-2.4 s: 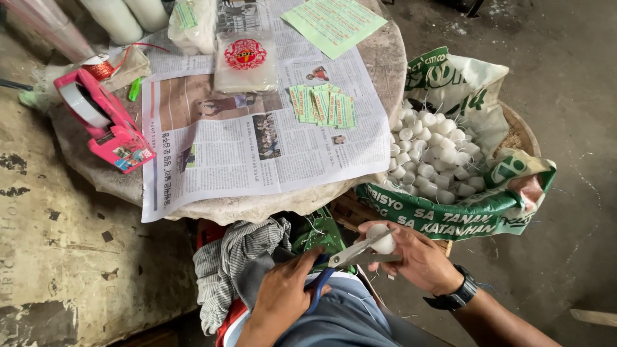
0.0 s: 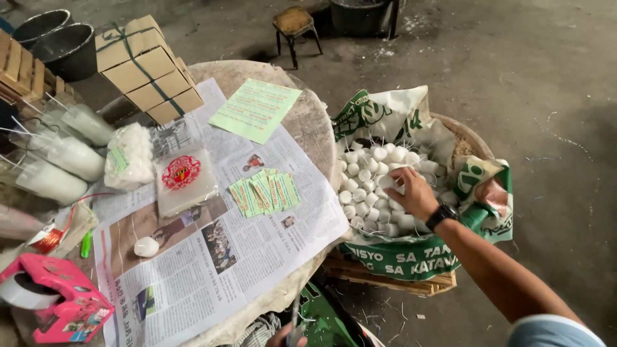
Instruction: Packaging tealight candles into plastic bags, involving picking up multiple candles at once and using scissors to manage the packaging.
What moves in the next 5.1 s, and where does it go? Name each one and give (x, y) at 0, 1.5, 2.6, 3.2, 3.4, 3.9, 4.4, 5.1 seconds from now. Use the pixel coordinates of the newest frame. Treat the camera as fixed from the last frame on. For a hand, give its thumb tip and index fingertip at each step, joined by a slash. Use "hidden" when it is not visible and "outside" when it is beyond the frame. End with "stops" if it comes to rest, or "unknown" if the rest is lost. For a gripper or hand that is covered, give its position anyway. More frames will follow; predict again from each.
blue-handled scissors: hidden (309, 333) (314, 345) outside outside outside outside (301, 330)
white tealight candle: (388, 182) (342, 293) (341, 294) (344, 299) (332, 300) (178, 231) (162, 229) (162, 229)
right hand: (387, 189)/(391, 174) (350, 308)/(341, 290) (347, 315)/(341, 296) (348, 301)/(344, 308) (336, 311)/(320, 292) (166, 249)/(173, 233) (257, 179)/(257, 173) (394, 194)/(390, 185)

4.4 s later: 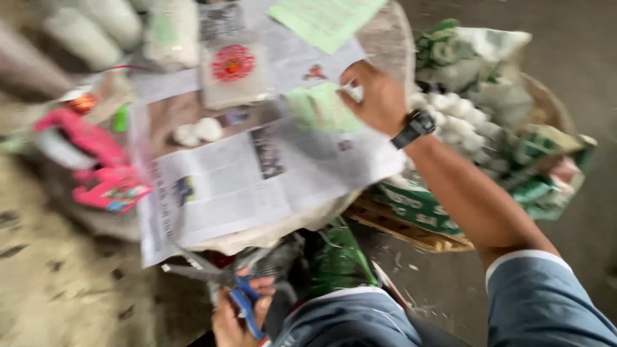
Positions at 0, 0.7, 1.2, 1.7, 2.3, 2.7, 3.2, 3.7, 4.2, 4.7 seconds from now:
blue-handled scissors: (228, 280) (341, 259) (321, 260) (346, 262) (365, 256) (368, 266) (358, 263) (356, 261) (287, 187) (287, 188)
white tealight candle: hidden hidden (467, 125) (449, 182) (407, 247) (412, 240) (411, 243) (410, 237) (408, 234) (395, 247)
left hand: (266, 296)/(248, 273) (363, 288)/(345, 244) (342, 295)/(330, 254) (365, 301)/(340, 254) (382, 295)/(355, 265) (381, 304)/(360, 265) (374, 299)/(353, 271) (367, 296)/(344, 269) (269, 221)/(270, 192) (269, 244)/(279, 228)
right hand: (341, 91)/(345, 84) (453, 152)/(449, 142) (470, 135)/(475, 118) (479, 177)/(438, 171) (427, 245)/(414, 242) (423, 248)/(415, 233) (431, 242)/(411, 232) (427, 241)/(411, 228) (420, 241)/(409, 223) (408, 251)/(393, 234)

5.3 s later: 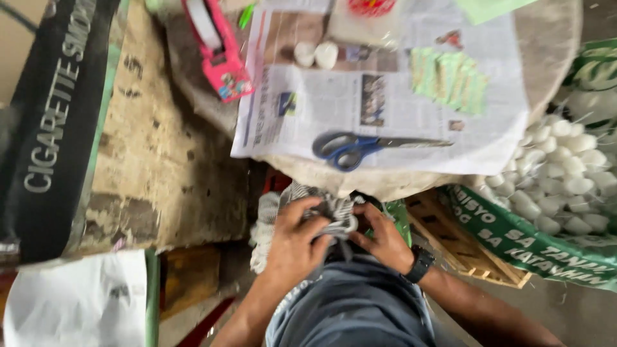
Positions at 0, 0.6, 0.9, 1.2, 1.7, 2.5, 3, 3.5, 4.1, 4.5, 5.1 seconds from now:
gray striped cloth: (318, 220) (316, 240) (307, 236) (317, 231) (310, 231) (299, 234) (301, 224) (290, 226) (311, 237) (307, 231) (301, 228)
white tealight candle: hidden hidden hidden (360, 221) (351, 218) (336, 212) (339, 234) (331, 252) (356, 112) (303, 64) (317, 74)
left hand: (329, 234)/(325, 225) (308, 228)/(308, 219) (348, 262)/(345, 229) (317, 243)/(310, 229) (331, 247)/(324, 234) (320, 251)/(302, 224) (333, 240)/(331, 221) (318, 229)/(322, 219) (350, 272)/(343, 264) (354, 270)/(353, 252) (363, 155)/(370, 132)
right hand: (349, 235)/(350, 209) (360, 248)/(347, 228) (353, 248)/(346, 218) (371, 233)/(347, 216) (357, 237)/(339, 214) (341, 230)/(344, 203) (349, 252)/(334, 218) (332, 278)/(324, 229) (355, 126)/(359, 98) (319, 76)/(305, 57) outside

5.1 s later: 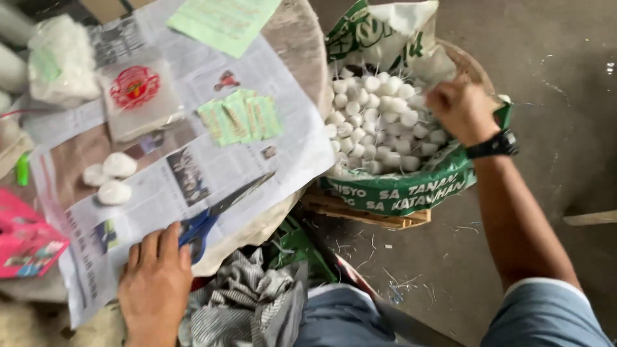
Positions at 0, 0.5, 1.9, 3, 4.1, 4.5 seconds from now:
blue-handled scissors: (212, 214) (214, 214) (282, 275) (276, 291) (272, 290) (283, 287)
left hand: (186, 246)/(177, 225) (184, 244)/(187, 213) (301, 310)/(261, 266) (284, 316)/(251, 285) (290, 324)/(253, 285) (298, 320)/(268, 286)
right hand: (428, 89)/(437, 104) (387, 152)/(382, 143) (319, 280)/(299, 243) (313, 272)/(288, 251) (316, 270)/(295, 249) (308, 278)/(301, 249)

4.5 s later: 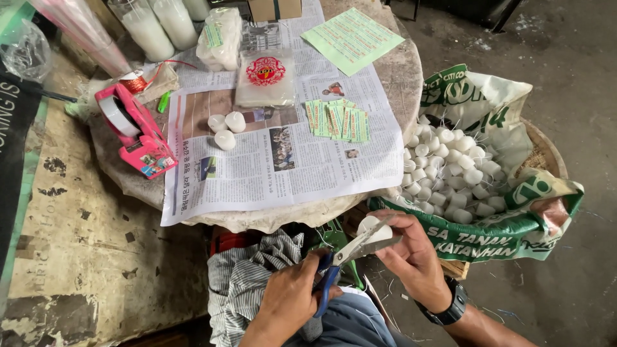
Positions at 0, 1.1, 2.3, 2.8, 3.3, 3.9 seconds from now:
blue-handled scissors: (337, 260) (286, 194) (275, 184) stops
gray striped cloth: (249, 278) (249, 278) (276, 274) (276, 273) (275, 281) (274, 278)
white tealight candle: (374, 232) (395, 225) (341, 249) hidden hidden hidden
left hand: (343, 291)/(325, 254) (268, 224)/(269, 190) (300, 250)/(298, 246) (351, 270)/(341, 262) (314, 258)/(312, 239) (315, 250)/(317, 236)
right hand: (379, 247)/(381, 223) (421, 224)/(396, 208) (349, 243)/(331, 246) (341, 265)/(335, 252) (333, 251)/(322, 239) (329, 256)/(318, 267)

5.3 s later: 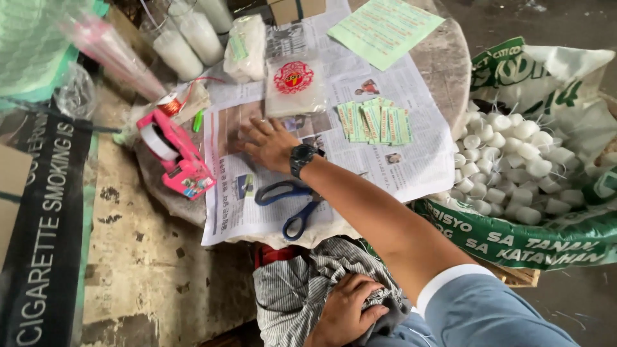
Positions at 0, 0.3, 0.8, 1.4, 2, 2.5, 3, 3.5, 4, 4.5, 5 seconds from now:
blue-handled scissors: (310, 196) (310, 196) (310, 196) (310, 196) (325, 198) (305, 205) (328, 272) (405, 284) (409, 290) (403, 292) (406, 294)
white tealight candle: hidden hidden hidden (517, 114) (536, 147) (458, 288) (479, 281) (470, 278) (479, 281) (465, 283) (465, 284)
left hand: (386, 308)/(380, 288) (386, 309)/(382, 287) (340, 284)/(342, 254) (306, 206)/(302, 190) (288, 209)/(310, 182) (275, 220)/(291, 196) (329, 300)/(343, 278) (413, 328)/(396, 273) (412, 323)/(402, 289) (404, 321)/(394, 293) (404, 317)/(399, 284)
right hand: (252, 157)/(235, 144) (263, 143)/(250, 127) (562, 134)/(560, 127) (515, 115)/(520, 108) (562, 142)/(562, 142) (472, 264)/(445, 268) (488, 300)/(460, 254) (486, 291)/(467, 257) (489, 288)/(473, 265) (476, 292)/(458, 270) (470, 292)/(453, 266)

